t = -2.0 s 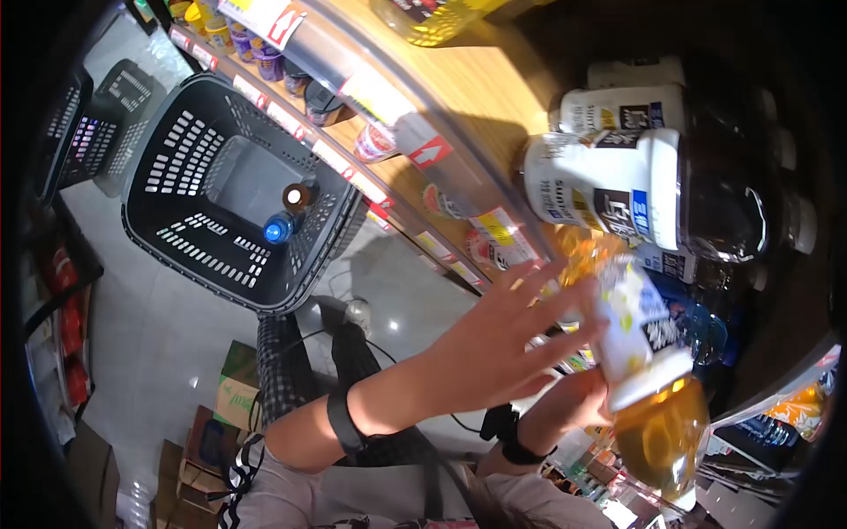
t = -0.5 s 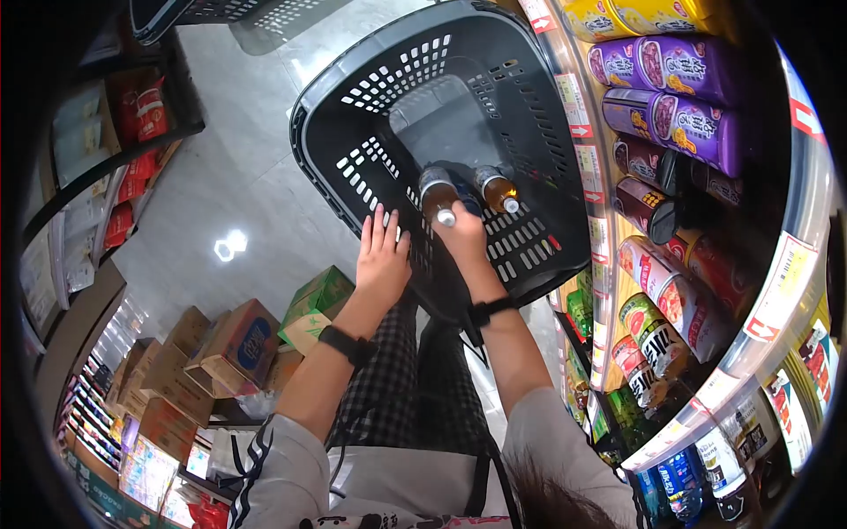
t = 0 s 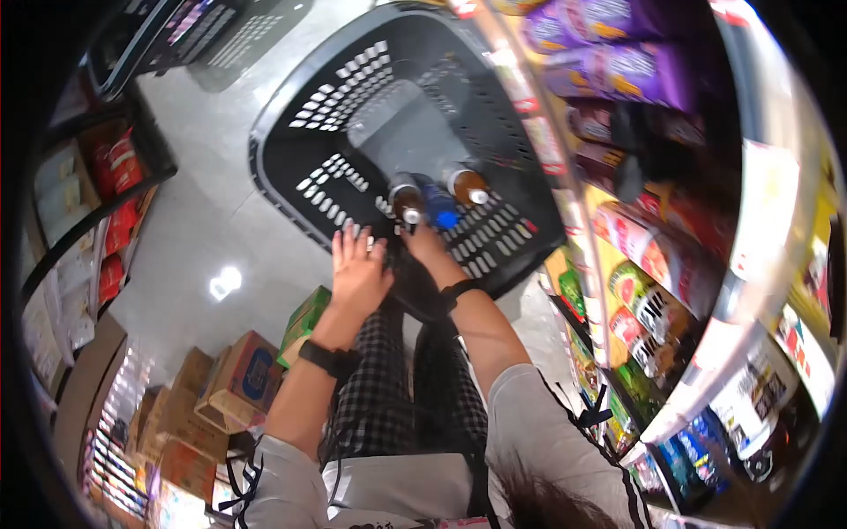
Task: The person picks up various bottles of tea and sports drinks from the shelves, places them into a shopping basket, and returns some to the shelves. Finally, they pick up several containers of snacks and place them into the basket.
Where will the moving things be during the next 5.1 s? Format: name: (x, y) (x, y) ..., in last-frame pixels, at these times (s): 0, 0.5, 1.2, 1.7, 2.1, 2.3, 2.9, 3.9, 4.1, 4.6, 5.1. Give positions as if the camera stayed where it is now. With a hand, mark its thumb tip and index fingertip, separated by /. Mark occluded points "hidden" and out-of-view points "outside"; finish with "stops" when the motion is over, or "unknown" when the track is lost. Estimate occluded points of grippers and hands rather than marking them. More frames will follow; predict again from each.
dark oolong tea bottle with white label: (757, 410) (757, 410) (708, 476) (501, 324) (424, 224) (419, 188) (433, 178) stops
left hand: (387, 271)/(381, 239) (659, 406)/(691, 397) (670, 505)/(707, 491) (492, 346)/(514, 294) (419, 250)/(431, 199) (413, 228)/(414, 183) (368, 236)/(357, 206) outside outside outside unknown
right hand: (400, 231)/(422, 215) (691, 445)/(707, 448) (677, 451)/(699, 448) (485, 358)/(519, 300) (458, 238)/(479, 235) (435, 215)/(455, 203) (434, 192)/(434, 189) (541, 444)/(535, 439) (543, 443)/(541, 432) (555, 446)/(551, 434) unknown

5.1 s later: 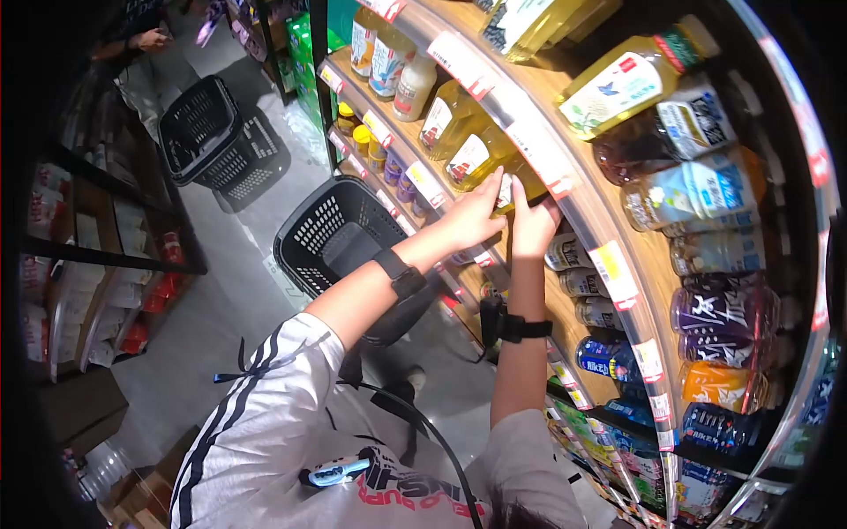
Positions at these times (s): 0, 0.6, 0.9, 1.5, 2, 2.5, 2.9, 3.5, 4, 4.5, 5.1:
yellow tea bottle with green neck band: (519, 189) (531, 246) (452, 307) (366, 264) (387, 261) stops
left hand: (502, 218)/(497, 167) (493, 266)/(511, 220) (433, 316)/(454, 280) (357, 276)/(358, 247) (338, 285)/(338, 265) (354, 287)/(353, 265) (352, 313)/(352, 284) (369, 404)/(367, 369) (403, 373)/(412, 334) (349, 259)/(350, 255) (485, 182)/(480, 131)
right hand: (512, 182)/(552, 174) (511, 262)/(550, 241) (452, 333)/(490, 303) (370, 265)/(381, 257) (384, 259)/(387, 252) (388, 271)/(393, 263) (447, 351)/(451, 337) (539, 388)/(531, 373) (513, 379)/(506, 370) (501, 266)/(515, 242) (484, 157)/(519, 143)

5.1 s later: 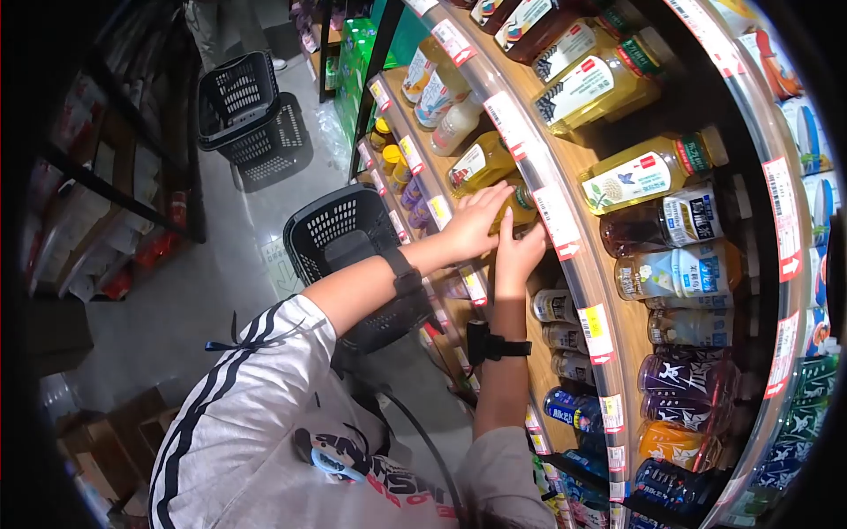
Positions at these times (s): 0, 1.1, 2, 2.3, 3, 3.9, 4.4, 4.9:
yellow tea bottle with green neck band: (510, 208) (411, 330) (338, 282) stops
yellow tea bottle with green neck band: (482, 163) (482, 163) (482, 163) (482, 163) (502, 161) (388, 290) (354, 288) (354, 265)
left hand: (502, 231)/(510, 186) (381, 330)/(383, 290) (322, 299)/(305, 274) (323, 287)/(310, 272) (462, 188)/(458, 145) (365, 291)/(373, 260) (335, 287)/(341, 263) (308, 283)/(294, 257)
right hand: (508, 210)/(540, 204) (433, 350)/(439, 345) (330, 281)/(330, 280) (328, 285)/(331, 277) (468, 177)/(498, 174) (383, 315)/(408, 297) (376, 287)/(382, 290) (354, 264)/(367, 261)

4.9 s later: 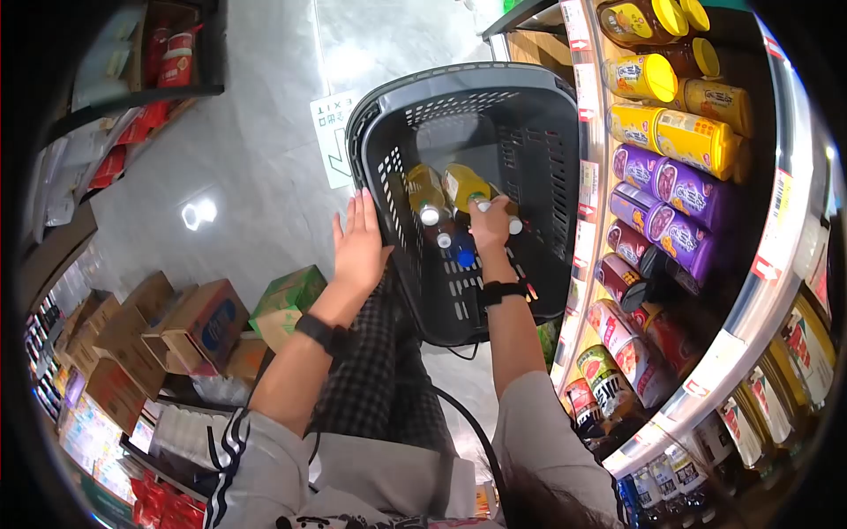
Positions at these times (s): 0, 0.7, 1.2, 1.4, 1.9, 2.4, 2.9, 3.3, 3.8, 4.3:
left hand: (386, 250)/(363, 193) (381, 262)/(380, 218) outside/(396, 518) outside unknown
right hand: (473, 204)/(496, 204) (469, 269)/(468, 259) (526, 446)/(531, 434) (518, 436)/(525, 427) (531, 483)/(544, 467) outside outside/(583, 528) (526, 519)/(550, 495) (542, 516)/(572, 487) outside/(554, 504)

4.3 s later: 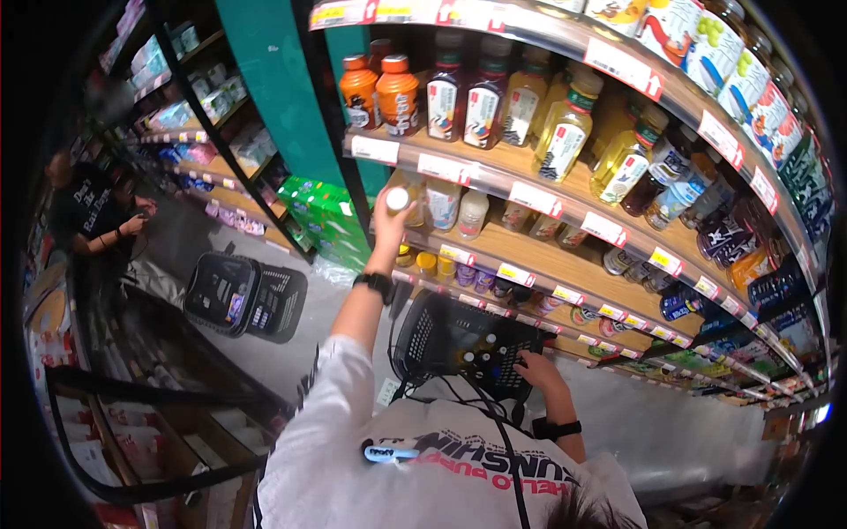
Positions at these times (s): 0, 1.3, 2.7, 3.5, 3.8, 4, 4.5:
pale drink bottle with white and orange label: (404, 198) (551, 432) (438, 373) stops
left hand: (413, 205)/(399, 191) (551, 437)/(563, 420) (398, 404)/(400, 400) (452, 356)/(447, 343) (446, 241)/(427, 209) (454, 201)/(433, 182) (446, 204)/(414, 185)
right hand: (514, 369)/(520, 356) (547, 438)/(551, 412) (438, 379)/(433, 361) (527, 368)/(527, 362) (548, 375)/(549, 367) (528, 369)/(530, 361) (492, 375)/(493, 364)

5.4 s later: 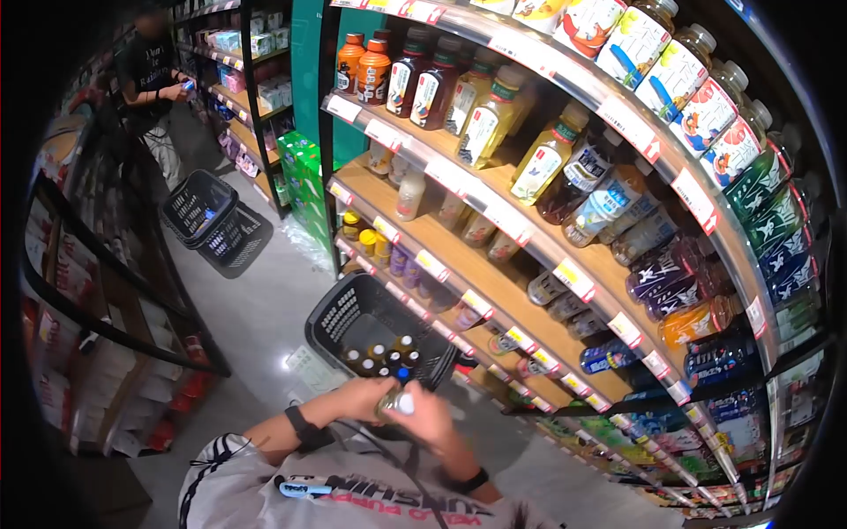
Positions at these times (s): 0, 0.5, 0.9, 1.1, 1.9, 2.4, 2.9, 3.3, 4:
pale drink bottle with white and blue label: (396, 402) (397, 422) (379, 340) (367, 315) (362, 333) (364, 339) stops
left hand: (386, 422)/(394, 389) (351, 374)/(355, 370) (267, 323)/(270, 325) (262, 305)/(266, 310) (267, 255)/(269, 261) (335, 249)/(338, 244) (276, 286)/(276, 278) (512, 388)/(539, 390) (512, 411)/(509, 387)
right hand: (386, 409)/(408, 393) (390, 427)/(397, 412) (383, 347)/(393, 340) (369, 320)/(380, 319) (360, 337)/(371, 333) (387, 344)/(390, 341) (476, 367)/(475, 359) (459, 306)/(456, 297) (484, 337)/(486, 333)

